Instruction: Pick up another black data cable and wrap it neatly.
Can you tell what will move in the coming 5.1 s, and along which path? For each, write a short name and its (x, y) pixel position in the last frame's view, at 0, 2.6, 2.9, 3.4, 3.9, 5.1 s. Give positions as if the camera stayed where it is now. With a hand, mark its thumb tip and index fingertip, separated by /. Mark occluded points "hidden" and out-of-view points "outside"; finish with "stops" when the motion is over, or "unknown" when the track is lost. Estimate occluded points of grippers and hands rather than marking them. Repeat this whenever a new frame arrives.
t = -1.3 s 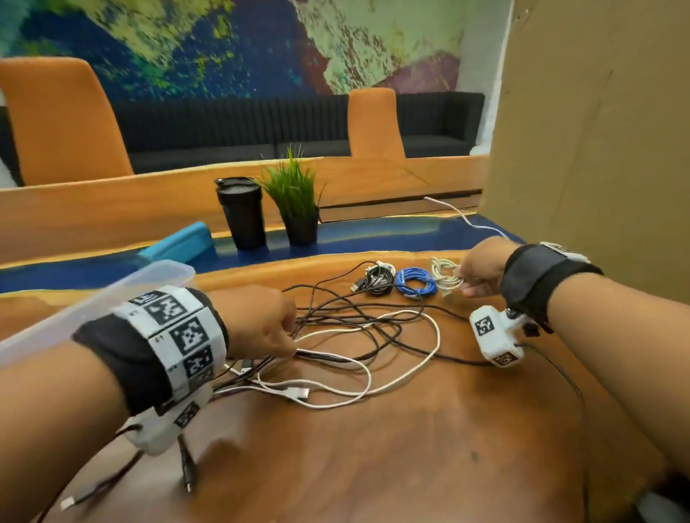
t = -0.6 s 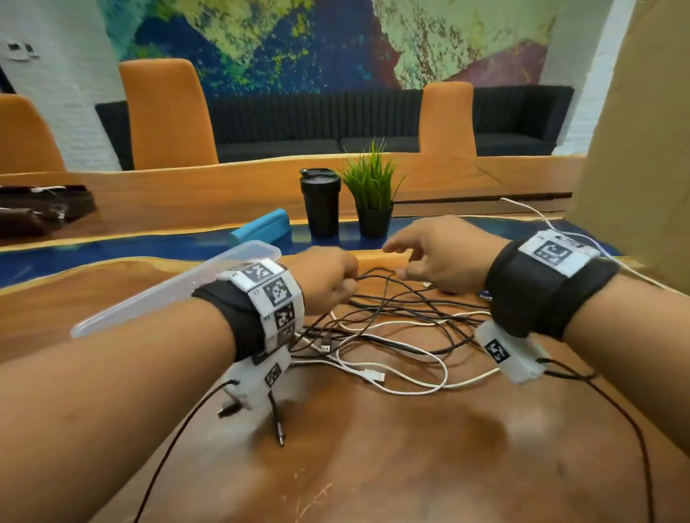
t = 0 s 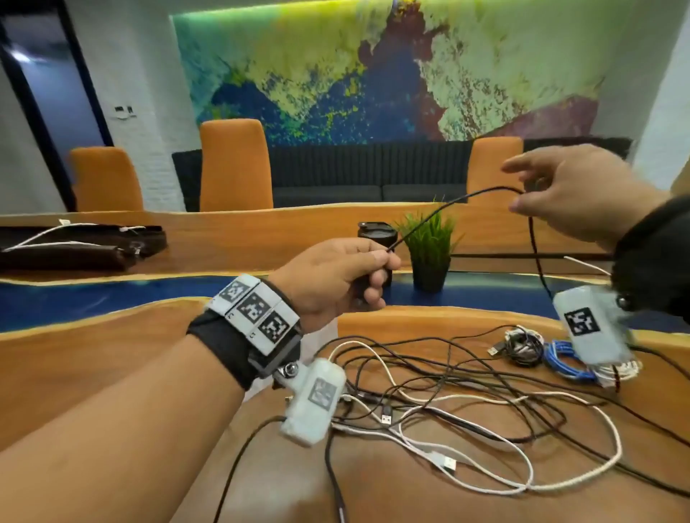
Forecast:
black USB cable: (474, 194) (504, 227) (491, 157) (473, 177) (444, 154) (429, 220)
left hand: (384, 255)/(398, 268) (482, 258)/(461, 213) (471, 291)/(483, 293) (397, 208)/(417, 207) (388, 252)/(405, 260) (415, 223)/(441, 224)
right hand: (506, 198)/(500, 170) (493, 77)/(483, 78) unknown

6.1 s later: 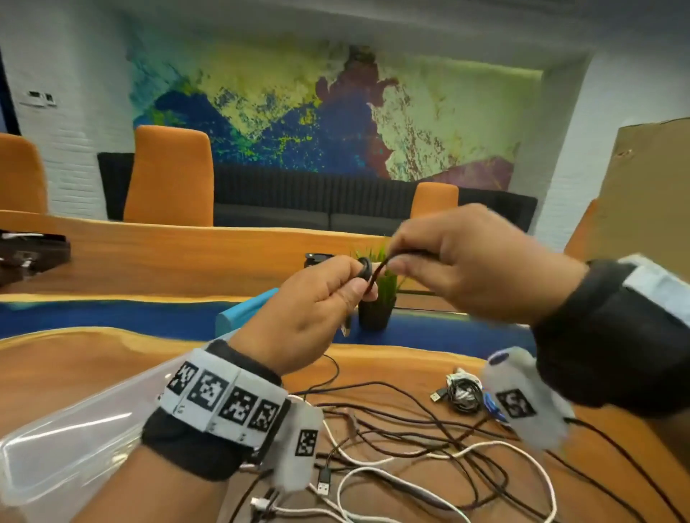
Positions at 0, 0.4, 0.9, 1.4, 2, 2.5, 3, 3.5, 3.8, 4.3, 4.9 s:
black USB cable: (373, 270) (356, 286) (389, 284) (381, 285) (311, 250) (362, 263) (356, 257) (359, 272) (311, 256) (385, 267) (359, 268)
left hand: (362, 277)/(375, 290) (353, 256)/(376, 266) (370, 269)/(391, 288) (366, 262)/(387, 283) (278, 232)/(305, 247) (342, 247)/(361, 267) (341, 250)/(356, 266) (340, 258)/(346, 274) (272, 236)/(296, 255) (348, 247)/(371, 267) (327, 245)/(346, 264)
right hand: (384, 264)/(388, 276) (373, 321)/(378, 338) (394, 257)/(387, 271) (379, 254)/(369, 254) (406, 257)/(391, 259) (374, 248)/(365, 248) (359, 278)/(353, 273) (379, 302)/(395, 317) (438, 303)/(438, 292) (389, 285)/(384, 303) (387, 315)/(372, 312)

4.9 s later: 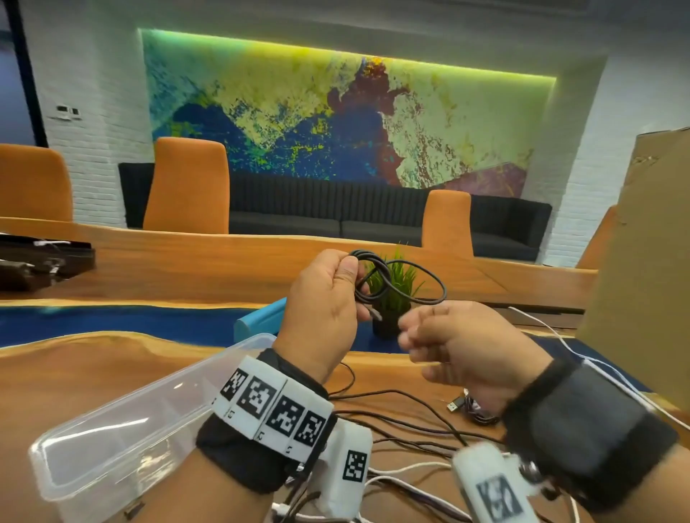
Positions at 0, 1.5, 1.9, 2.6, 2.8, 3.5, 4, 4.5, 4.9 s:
black USB cable: (379, 277) (395, 282) (385, 275) (380, 280) (384, 287) (402, 306) (394, 305) (403, 288) (360, 265)
left hand: (349, 255)/(367, 274) (370, 261)/(389, 286) (354, 256)/(377, 265) (364, 273)/(388, 291) (375, 271)/(391, 282) (382, 283)/(400, 303) (372, 278)/(390, 298) (382, 268)/(402, 274) (333, 254)/(355, 259)
right hand: (407, 324)/(393, 321) (435, 305)/(423, 306) (446, 319)/(417, 292) (382, 289)/(392, 304) (385, 294)/(390, 308) (446, 285)/(435, 290) (454, 260)/(440, 255) (417, 285)/(398, 289) (432, 286)/(416, 282)

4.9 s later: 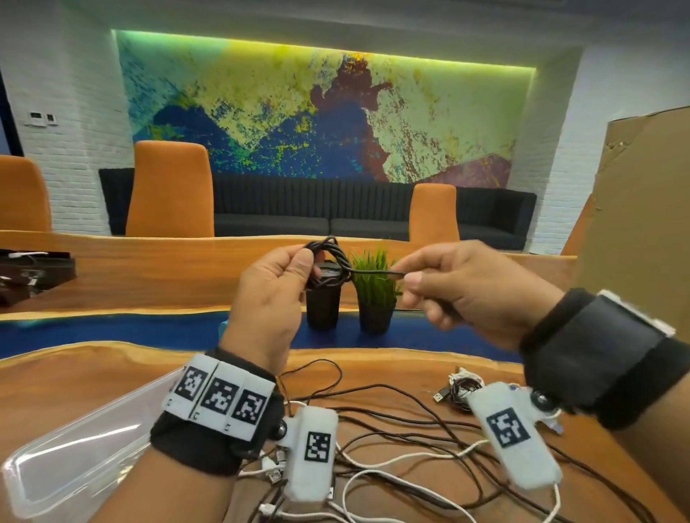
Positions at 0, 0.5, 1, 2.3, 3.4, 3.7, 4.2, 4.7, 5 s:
black USB cable: (334, 262) (356, 297) (366, 287) (346, 245) (359, 254) (354, 253) (328, 250) (377, 288) (364, 280)
left hand: (307, 252)/(329, 255) (347, 291)/(356, 302) (344, 300)/(359, 301) (336, 266)/(345, 256) (349, 269)/(357, 263) (344, 266)/(353, 259) (322, 264)/(327, 259) (366, 293)/(376, 294) (355, 278)/(364, 269)
right hand: (406, 279)/(391, 276) (427, 300)/(423, 305) (401, 281)/(392, 281) (371, 259)/(377, 272) (350, 283)/(353, 272) (346, 282)/(351, 265) (353, 346)/(346, 321) (374, 298)/(380, 298) (375, 301)/(363, 278)

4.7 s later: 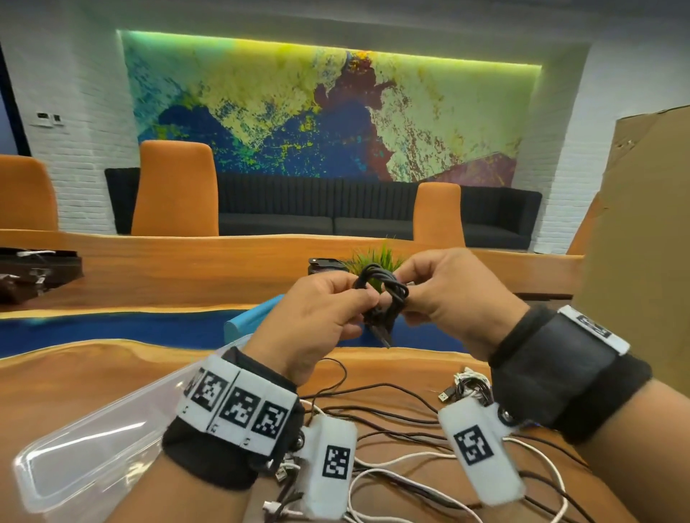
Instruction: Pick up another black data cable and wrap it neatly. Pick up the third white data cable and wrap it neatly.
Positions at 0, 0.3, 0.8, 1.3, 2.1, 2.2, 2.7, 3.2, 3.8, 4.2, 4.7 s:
black USB cable: (383, 287) (370, 279) (370, 295) (367, 291) (401, 308) (420, 317) (518, 380) hidden hidden hidden hidden
short white USB cable: (404, 480) (404, 480) (404, 480) (404, 480) (404, 480) (404, 480) (404, 480) (404, 480) outside (458, 256) (433, 256)
left hand: (372, 292)/(382, 293) (361, 277)/(370, 268) (361, 293)/(379, 290) (368, 288)/(379, 287) (378, 282)/(397, 317) (390, 290)/(413, 324) (413, 395)/(408, 404) (306, 494)/(310, 487) outside/(285, 509) (385, 344)/(379, 336) (384, 266)/(409, 278)
right hand: (381, 297)/(386, 297) (381, 300)/(369, 277) (383, 287)/(375, 291) (381, 281)/(376, 285) (412, 312)/(417, 309) (439, 318)/(437, 314) (537, 379)/(535, 381) (477, 414)/(476, 417) (458, 485)/(469, 494) (469, 248)/(463, 243) (473, 267)/(461, 267)

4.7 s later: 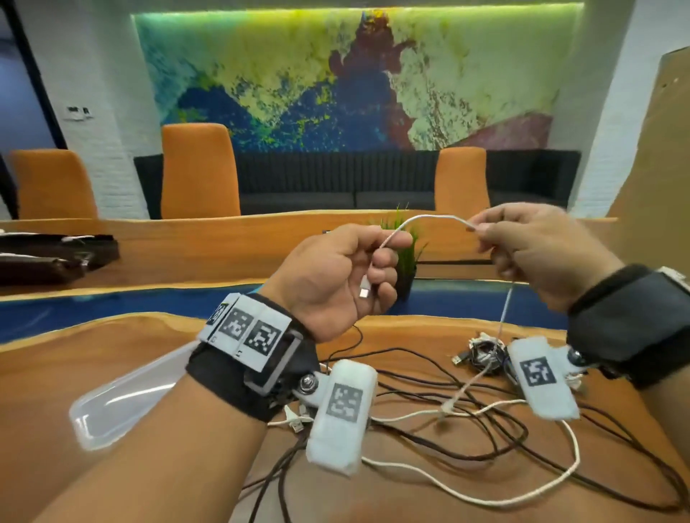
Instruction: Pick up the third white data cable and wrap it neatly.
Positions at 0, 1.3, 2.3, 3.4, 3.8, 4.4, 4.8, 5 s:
short white USB cable: (431, 216) (369, 246) (396, 261) (373, 229) (401, 235) (379, 233) (391, 234) (396, 238)
left hand: (384, 229)/(409, 240) (367, 244)/(372, 260) (389, 262)/(400, 272) (347, 224)/(366, 231) (378, 233)/(399, 240) (348, 228)/(364, 238) (363, 237)/(378, 246) (372, 234)/(384, 243)
right hand: (481, 229)/(469, 228) (372, 253)/(362, 245) (399, 268)/(395, 278) (423, 256)/(411, 260) (418, 239)/(402, 241) (453, 237)/(444, 237) (427, 237)/(413, 229) (405, 245)/(389, 244)

